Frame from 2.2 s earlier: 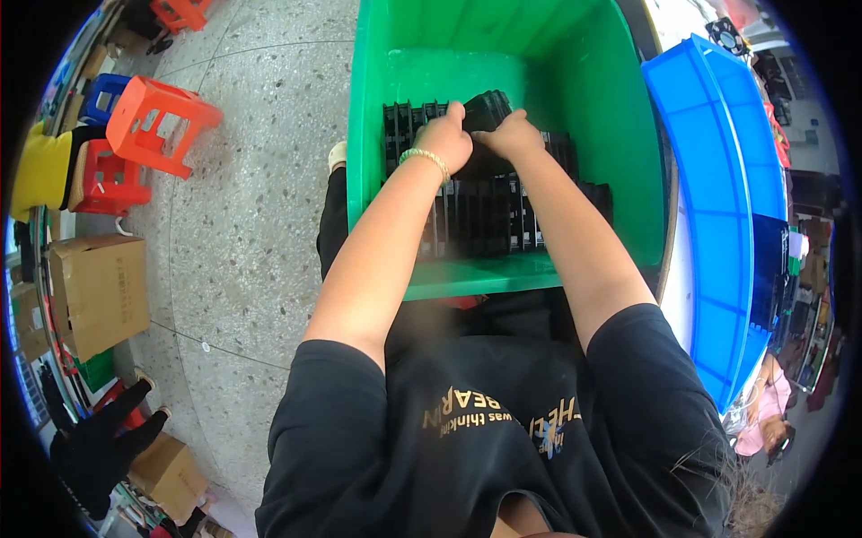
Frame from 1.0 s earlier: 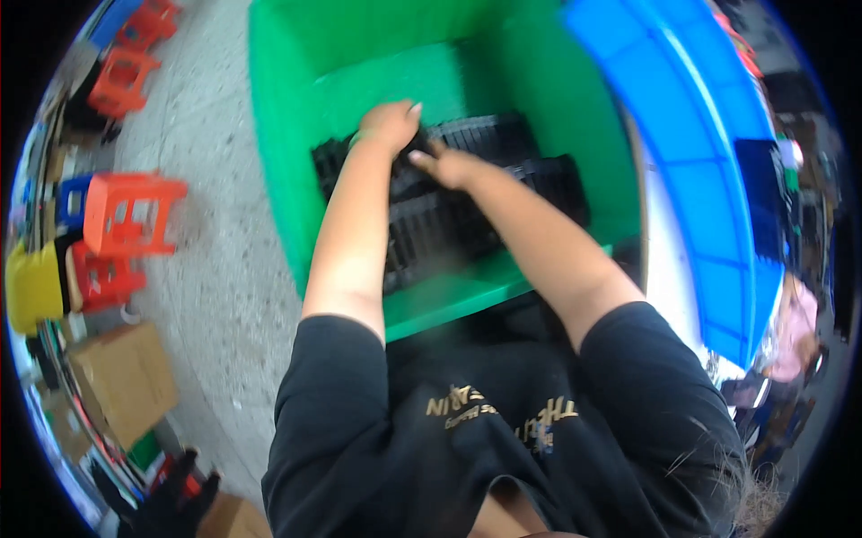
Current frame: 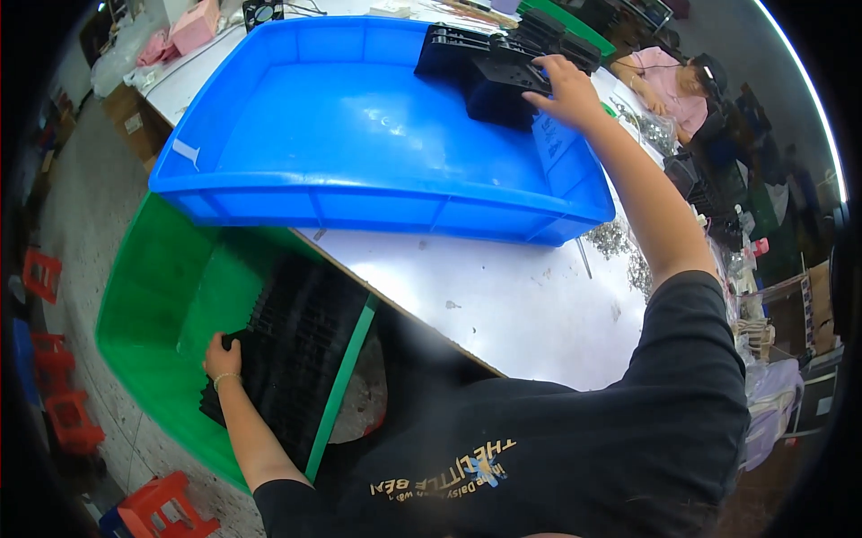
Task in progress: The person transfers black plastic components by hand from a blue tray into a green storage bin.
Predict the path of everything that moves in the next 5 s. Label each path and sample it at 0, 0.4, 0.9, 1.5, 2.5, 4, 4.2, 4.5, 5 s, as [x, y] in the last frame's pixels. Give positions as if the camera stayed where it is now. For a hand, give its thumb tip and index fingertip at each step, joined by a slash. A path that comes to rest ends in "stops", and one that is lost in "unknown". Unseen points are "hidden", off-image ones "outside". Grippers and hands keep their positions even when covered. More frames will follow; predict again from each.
large stack of black plastic plates: [505, 94] [505, 94] [505, 94] [505, 94] [505, 94] [508, 90] [509, 93] [515, 107] [526, 163]
black plastic plate: hidden hidden hidden hidden [459, 13] [299, 73] stops
black plastic plate: hidden hidden hidden hidden [462, 23] [321, 104] stops
black plastic plate: hidden hidden hidden hidden [459, 18] [311, 81] stops
black plastic plate: [451, 51] [451, 51] [420, 35] [275, 122] stops
black plastic plate: hidden hidden [420, 45] [315, 141] stops
black plastic plate: hidden hidden [419, 54] [326, 165] stops
right hand: [531, 84]/[541, 58] [464, 49]/[472, 14] [444, 48]/[439, 27] [402, 68]/[398, 32] [489, 6]/outside [485, 63]/[497, 82] [477, 68]/[491, 84] [486, 80]/[497, 104] [517, 142]/[500, 160]

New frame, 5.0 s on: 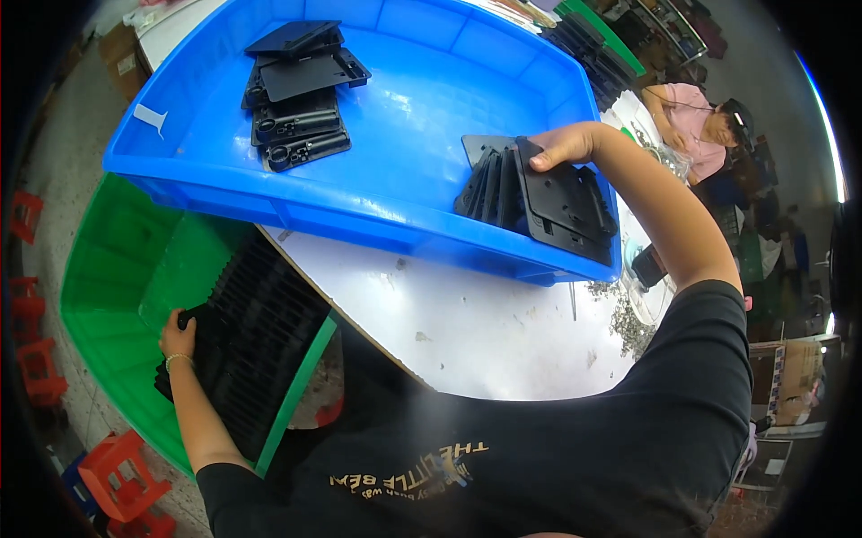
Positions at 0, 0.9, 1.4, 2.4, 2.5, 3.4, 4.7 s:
large stack of black plastic plates: [539, 195] [532, 178] [630, 80] [163, 336] [183, 311] [197, 316] [202, 309]
left hand: [191, 321]/[180, 310] [191, 321]/[181, 310] [196, 317]/[185, 306] [195, 302]/[197, 294] [193, 299]/[199, 295] [179, 294]/[182, 281] [184, 292]/[183, 285]
right hand: [532, 163]/[505, 173] [578, 156]/[530, 144] [693, 118]/[662, 81] [196, 245]/[212, 226] [207, 248]/[228, 211] [216, 296]/[223, 245] [219, 300]/[223, 247]

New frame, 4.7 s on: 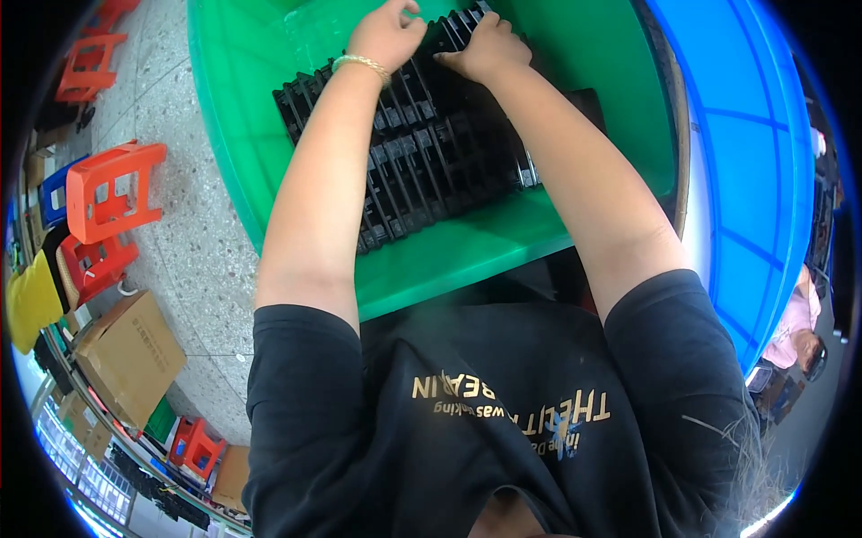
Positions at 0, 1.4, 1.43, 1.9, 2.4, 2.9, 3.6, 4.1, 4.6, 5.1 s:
large stack of black plastic plates: [455, 51] [488, 46] [488, 46] [485, 49] [476, 48] [505, 50] [497, 52] [502, 45] stops
black plastic plate: hidden hidden hidden hidden hidden hidden [753, 256] [706, 189] [601, 98] [441, 28]
left hand: [414, 19]/[412, 12] [459, 42]/[418, 42] [458, 41]/[418, 43] [466, 40]/[424, 42] [454, 41]/[423, 44] [477, 35]/[450, 31] [426, 31]/[428, 41] [442, 34]/[434, 44] [397, 9]/[415, 22] [373, 5]/[408, 20]
right hand: [443, 60]/[495, 22] [489, 40]/[494, 37] [491, 32]/[496, 35] [510, 18]/[510, 31] outside unknown

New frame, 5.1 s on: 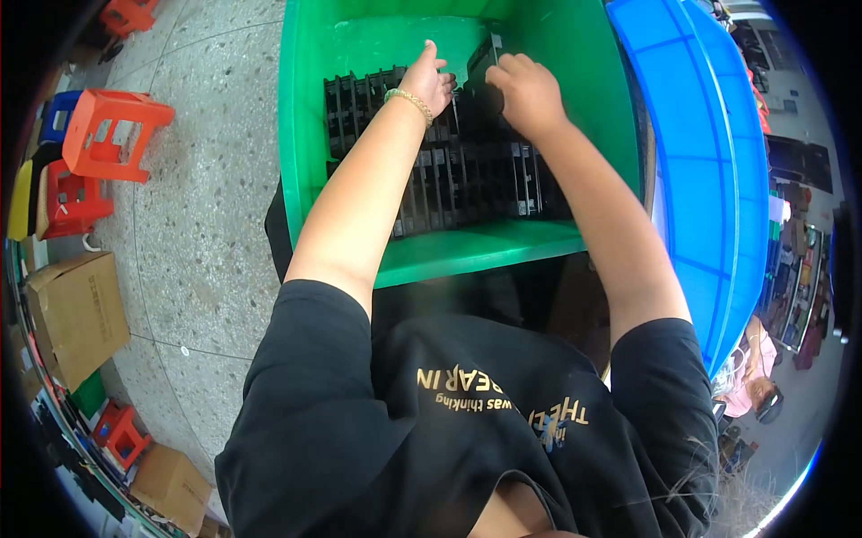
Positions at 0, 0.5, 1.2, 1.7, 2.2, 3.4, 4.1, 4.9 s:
large stack of black plastic plates: [519, 101] [519, 101] [509, 103] [503, 104] [498, 105] [507, 114] [524, 116] hidden
black plastic plate: [485, 74] [470, 102] [483, 98] hidden hidden hidden hidden hidden
left hand: [431, 40]/[447, 62] [454, 67]/[454, 53] [458, 82]/[454, 69] [462, 68]/[456, 63] [495, 73]/[474, 70] [497, 72]/[484, 75] [518, 91]/[507, 78] [499, 92]/[489, 79]
right hand: [506, 86]/[496, 79] [476, 117]/[468, 112] [512, 85]/[510, 69] [507, 98]/[514, 104] [511, 103]/[524, 107] [497, 109]/[501, 116] [505, 131]/[503, 131] [712, 85]/[730, 95]

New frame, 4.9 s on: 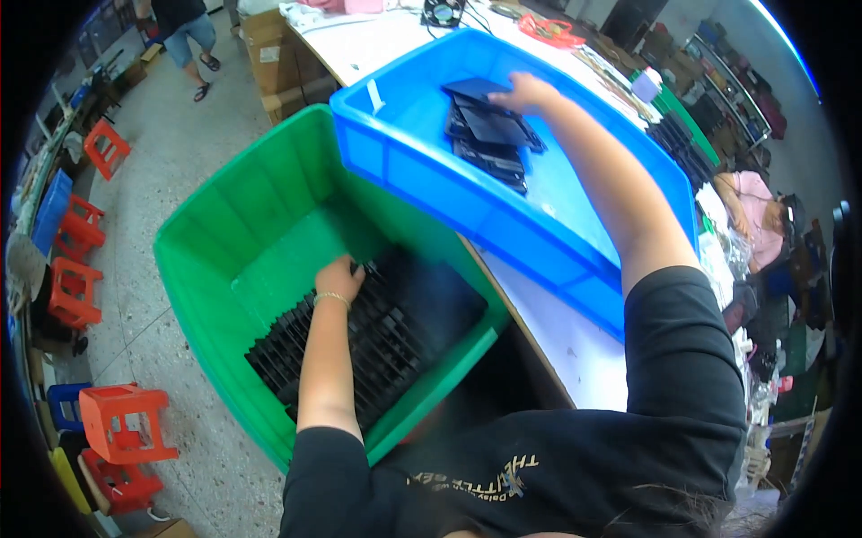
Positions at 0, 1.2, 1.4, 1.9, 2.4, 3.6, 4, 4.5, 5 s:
black plastic plate: [475, 91] [388, 270] [402, 264] hidden hidden hidden hidden hidden hidden
black plastic plate: [498, 128] [498, 128] [498, 128] [498, 128] [498, 128] [517, 82] [539, 97] [510, 155] [582, 207]
left hand: [361, 269]/[349, 264] [360, 261]/[358, 258] [365, 247]/[361, 250] [376, 259]/[364, 258] [379, 257]/[370, 253] [362, 267]/[356, 262] stops
right hand: [486, 96]/[510, 79] [369, 249]/[380, 239] [388, 274]/[396, 270] [386, 294]/[388, 293] outside [521, 61]/[528, 61] [553, 61]/[551, 53] [559, 71]/[527, 53] [583, 174]/[586, 179]

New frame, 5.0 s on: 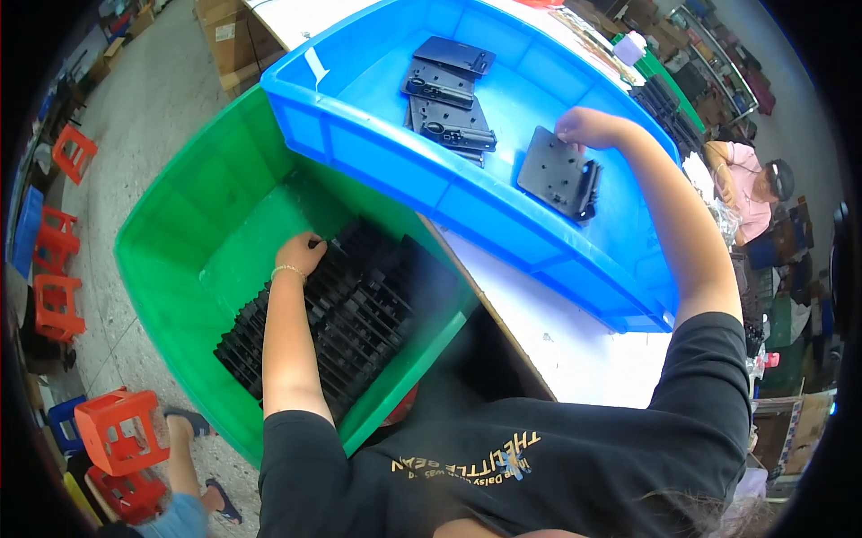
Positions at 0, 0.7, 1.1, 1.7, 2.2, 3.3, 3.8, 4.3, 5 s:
black plastic plate: [558, 174] [553, 179] [553, 179] [553, 179] [555, 187] [547, 436] [468, 424] [418, 372] [511, 364]
black plastic plate: [454, 55] [459, 68] [518, 72] [512, 266] [477, 389] [573, 477] [475, 432] [421, 377] [536, 399]
black plastic plate: [439, 83] [439, 83] [439, 83] [439, 83] [439, 83] [439, 83] [439, 83] [473, 81] [662, 168]
black plastic plate: [451, 124] [451, 124] [451, 124] [451, 124] [451, 124] [451, 124] [451, 124] [469, 98] [595, 223]
left hand: [324, 243]/[317, 239] [327, 239]/[319, 238] [337, 244]/[326, 237] [467, 255]/[446, 202] [438, 384]/[452, 360] [507, 443]/[523, 401] [448, 441]/[448, 391] [406, 405]/[391, 354] [492, 387]/[470, 331]
right hand: [559, 137]/[563, 143] [469, 75]/[467, 53] [542, 65]/[540, 48] [527, 115]/[497, 84] [558, 209]/[568, 190] [601, 426]/[586, 424] [528, 140]/[500, 83] [510, 95]/[500, 86] [684, 228]/[691, 210]

